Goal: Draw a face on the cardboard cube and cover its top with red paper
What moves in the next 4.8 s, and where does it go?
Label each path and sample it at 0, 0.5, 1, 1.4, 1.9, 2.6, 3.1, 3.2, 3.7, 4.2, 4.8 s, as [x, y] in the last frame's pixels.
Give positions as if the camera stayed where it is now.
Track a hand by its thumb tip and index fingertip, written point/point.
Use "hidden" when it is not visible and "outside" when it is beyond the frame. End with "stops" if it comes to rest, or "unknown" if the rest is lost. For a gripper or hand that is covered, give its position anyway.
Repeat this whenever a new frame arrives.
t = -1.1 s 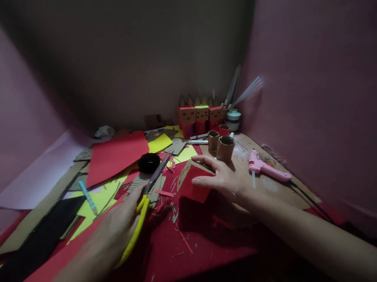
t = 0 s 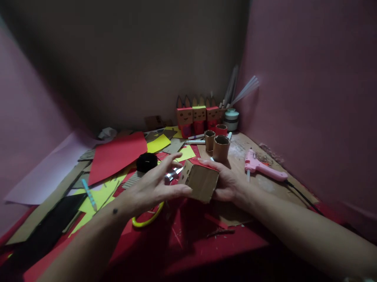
cardboard cube with face and red top: [199, 181] [186, 163] [189, 170] [187, 173] [187, 174] [187, 169] [186, 171] [186, 172] [186, 176] [189, 179] [188, 179]
left hand: [187, 184]/[182, 156] [188, 175]/[172, 153] [174, 162]/[171, 156] [177, 165]/[176, 157] [166, 161]/[170, 162] [179, 170]/[176, 154] [177, 167]/[176, 158] [178, 167]/[177, 159] [178, 165]/[183, 161] [179, 172]/[182, 160] [180, 169]/[180, 162]
right hand: [197, 160]/[189, 167] [193, 171]/[194, 149] [193, 172]/[192, 154] [192, 177]/[190, 159] [193, 177]/[191, 157] [192, 186]/[190, 149] [194, 171]/[190, 154] [194, 170]/[190, 158] [193, 171]/[194, 166] [198, 164]/[196, 168] [196, 164]/[194, 170]

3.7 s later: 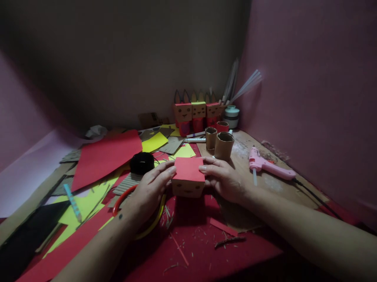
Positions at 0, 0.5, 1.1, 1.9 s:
left hand: [179, 165]/[184, 160] [180, 173]/[182, 160] [182, 169]/[180, 162] [155, 195]/[156, 187]
right hand: [197, 171]/[196, 166] [201, 164]/[198, 168] [199, 163]/[197, 170] [197, 176]/[190, 162]

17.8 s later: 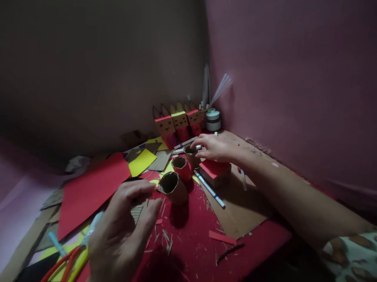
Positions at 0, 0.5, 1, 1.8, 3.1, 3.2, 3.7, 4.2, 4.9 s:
red-covered cardboard tube: [182, 168] [184, 169] [152, 244] [169, 236] [164, 252] [165, 252] [172, 245] [169, 248] [168, 251]
narrow brown cardboard tube: [193, 156] [194, 148] [195, 208] [196, 225] [195, 220] [198, 218] [200, 220] [197, 226] [202, 223]
left hand: [156, 198]/[156, 191] [175, 169]/[179, 169] [136, 247]/[146, 246] [182, 250]/[171, 224] [185, 254]/[175, 228] [184, 256]/[176, 228] [184, 245]/[179, 216] [174, 236]/[180, 213] [183, 249]/[177, 216]
right hand: [197, 155]/[191, 153] [198, 148]/[198, 151] [189, 222]/[188, 202] [187, 248]/[187, 222] [185, 260]/[187, 222] [187, 259]/[189, 219] [191, 247]/[183, 214] [199, 248]/[183, 217] [193, 248]/[184, 222]

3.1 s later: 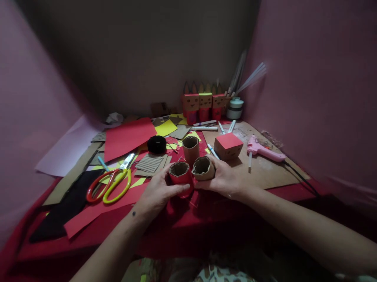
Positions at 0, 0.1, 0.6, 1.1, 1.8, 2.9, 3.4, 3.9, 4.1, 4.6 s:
red-covered cardboard tube: [181, 178] [181, 178] [187, 174] [185, 174] [184, 175] [188, 175] [186, 173] [172, 128] [181, 115] [196, 136]
narrow brown cardboard tube: [203, 171] [206, 170] [208, 170] [205, 173] [209, 171] [210, 172] [208, 170] [218, 133] [218, 115] [216, 129]
left hand: [193, 184]/[189, 170] [193, 185]/[189, 171] [196, 177]/[193, 163] [191, 169]/[194, 162] [195, 177]/[192, 163] [205, 186]/[193, 161] [202, 185]/[192, 160] [187, 135]/[168, 109] [193, 121]/[182, 102] [200, 129]/[200, 126]
right hand: [192, 189]/[198, 170] [194, 189]/[199, 169] [200, 179]/[196, 164] [206, 180]/[196, 165] [201, 179]/[196, 168] [202, 189]/[199, 167] [198, 186]/[200, 166] [210, 143]/[212, 118] [214, 121]/[214, 107] [215, 130]/[213, 121]

